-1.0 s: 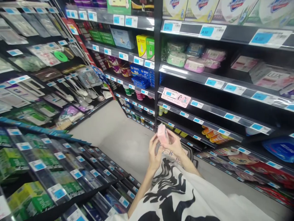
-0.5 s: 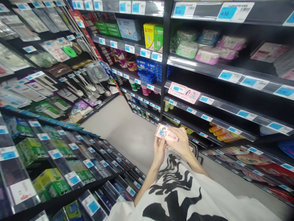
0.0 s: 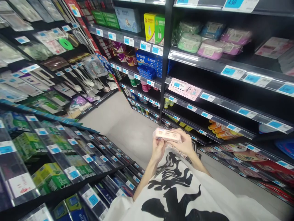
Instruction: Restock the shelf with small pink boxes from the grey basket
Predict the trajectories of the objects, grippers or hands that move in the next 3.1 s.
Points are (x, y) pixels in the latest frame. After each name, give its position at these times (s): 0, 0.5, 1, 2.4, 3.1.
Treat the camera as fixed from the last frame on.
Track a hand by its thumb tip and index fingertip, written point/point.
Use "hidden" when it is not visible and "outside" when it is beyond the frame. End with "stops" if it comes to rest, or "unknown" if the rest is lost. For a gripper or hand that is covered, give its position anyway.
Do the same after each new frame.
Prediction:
small pink soap box: (168, 135) (166, 138) (167, 139) (170, 139) (194, 77)
left hand: (163, 140)/(160, 130) (165, 145)/(161, 129) (168, 148)/(160, 131) (168, 142)/(163, 131) (163, 80)/(166, 72)
right hand: (169, 140)/(170, 130) (172, 142)/(169, 141) (173, 141)/(171, 139) (172, 137)/(170, 137) (193, 79)/(198, 75)

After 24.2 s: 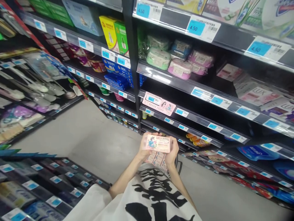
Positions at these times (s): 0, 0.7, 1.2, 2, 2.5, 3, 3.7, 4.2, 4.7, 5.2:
small pink soap box: (158, 144) (160, 142) (156, 139) (153, 140) (148, 140) (151, 139) (151, 141) (158, 145) (153, 149) (148, 146)
left hand: (152, 154)/(152, 135) (150, 155)/(152, 135) (144, 144)/(150, 132) (160, 152)/(160, 139) (149, 150)/(153, 134) (137, 151)/(142, 131) (138, 154)/(142, 133) (153, 156)/(152, 137) (161, 157)/(158, 144) (153, 159)/(152, 141)
right hand: (175, 140)/(167, 139) (183, 138)/(171, 138) (160, 146)/(167, 137) (157, 146)/(165, 131) (151, 150)/(157, 134) (154, 152)/(160, 134) (155, 154)/(163, 136) (160, 153)/(173, 139) (145, 160)/(148, 138) (150, 160)/(153, 140)

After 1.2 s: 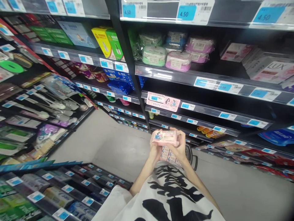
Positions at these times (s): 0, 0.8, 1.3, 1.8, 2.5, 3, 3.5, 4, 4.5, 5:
small pink soap box: (164, 137) (162, 138) (157, 139) (160, 138) (160, 140) (168, 142) (164, 147) (158, 145) (155, 143) (159, 138)
left hand: (154, 144)/(158, 131) (171, 149)/(169, 136) (159, 148)/(161, 132) (148, 151)/(151, 131) (150, 153)/(151, 133) (165, 153)/(161, 135) (172, 153)/(168, 142) (165, 156)/(162, 139) (163, 154)/(159, 138) (154, 136)/(159, 133)
right hand: (170, 143)/(176, 133) (166, 144)/(173, 128) (162, 149)/(165, 132) (165, 150)/(168, 131) (166, 152)/(172, 133) (171, 151)/(182, 134) (157, 158)/(157, 137) (162, 158)/(162, 138) (160, 161)/(158, 136) (164, 140)/(164, 134)

